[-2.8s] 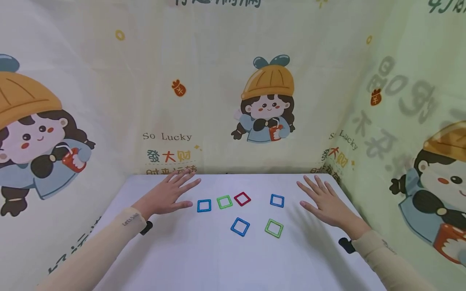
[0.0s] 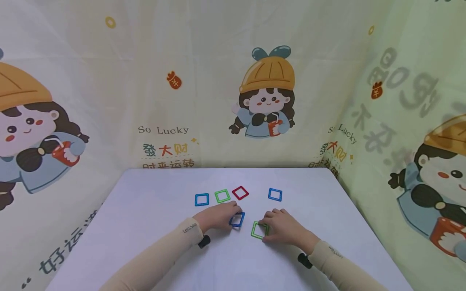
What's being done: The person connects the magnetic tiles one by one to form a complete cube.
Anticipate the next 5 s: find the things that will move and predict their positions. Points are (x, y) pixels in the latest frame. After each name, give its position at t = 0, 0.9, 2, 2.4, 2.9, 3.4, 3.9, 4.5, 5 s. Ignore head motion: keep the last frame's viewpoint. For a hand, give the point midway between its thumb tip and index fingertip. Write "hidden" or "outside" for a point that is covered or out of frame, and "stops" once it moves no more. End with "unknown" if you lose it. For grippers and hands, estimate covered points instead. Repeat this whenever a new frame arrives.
blue square magnetic tile: (275, 194) (275, 194) (275, 194) (274, 194) (273, 197) (268, 201) (264, 204) (258, 213) (256, 217)
blue square magnetic tile: (237, 220) (241, 222) (246, 226) stops
left hand: (238, 225) (244, 228) (247, 229) stops
right hand: (260, 235) (259, 235) (254, 234) (269, 206) (275, 200) (270, 204) (266, 207) (261, 215) (259, 219)

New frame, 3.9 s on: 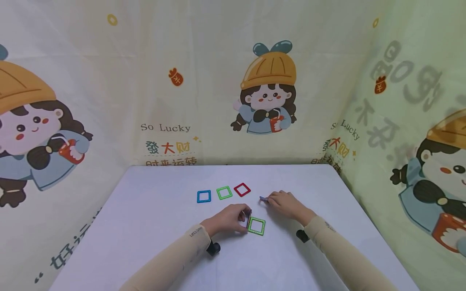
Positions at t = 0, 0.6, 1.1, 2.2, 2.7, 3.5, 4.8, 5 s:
red square magnetic tile: (242, 190) (242, 190) (242, 190) (242, 190) (242, 190) (263, 190) (268, 193) (265, 194)
blue square magnetic tile: (266, 200) (260, 209) (258, 213) (258, 213) (258, 214) (259, 209) (254, 207) (254, 207)
blue square magnetic tile: (248, 222) (249, 222) (249, 222) (249, 221) (249, 221) (251, 217) (261, 215) (261, 216)
green square magnetic tile: (256, 226) (257, 226) (257, 226) (257, 225) (257, 225) (260, 220) (260, 210) (259, 210)
left hand: (250, 226) (251, 225) (250, 225) (251, 225) (250, 218) (253, 212) (255, 218) (255, 218)
right hand: (268, 203) (263, 211) (261, 214) (256, 206) (251, 195) (267, 197) stops

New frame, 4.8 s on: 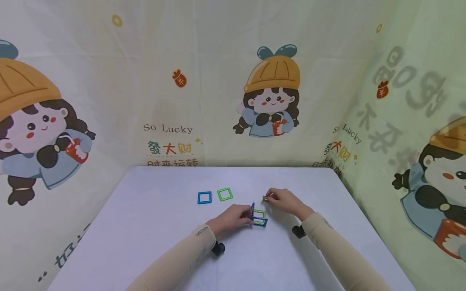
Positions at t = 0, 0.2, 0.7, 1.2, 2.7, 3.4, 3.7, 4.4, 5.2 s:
green square magnetic tile: (225, 194) (225, 194) (225, 194) (225, 194) (225, 194) (242, 194) (256, 198) (255, 208) (256, 208)
red square magnetic tile: (268, 199) (264, 200) (258, 204) (258, 205) (245, 213) stops
right hand: (268, 201) (264, 201) (258, 202) (255, 204) (235, 199) (250, 200) (261, 205) (255, 205) (262, 207)

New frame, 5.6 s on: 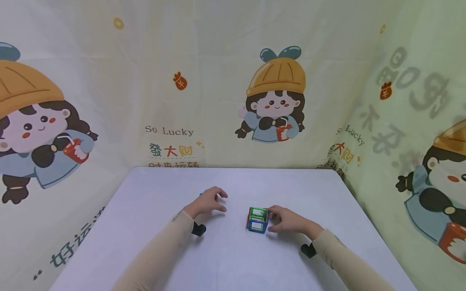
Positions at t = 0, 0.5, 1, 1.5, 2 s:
light blue square magnetic tile: (202, 196) (206, 199) (208, 198) (228, 198) (255, 209)
left hand: (226, 207) (206, 200) (207, 200) (228, 201) (253, 210)

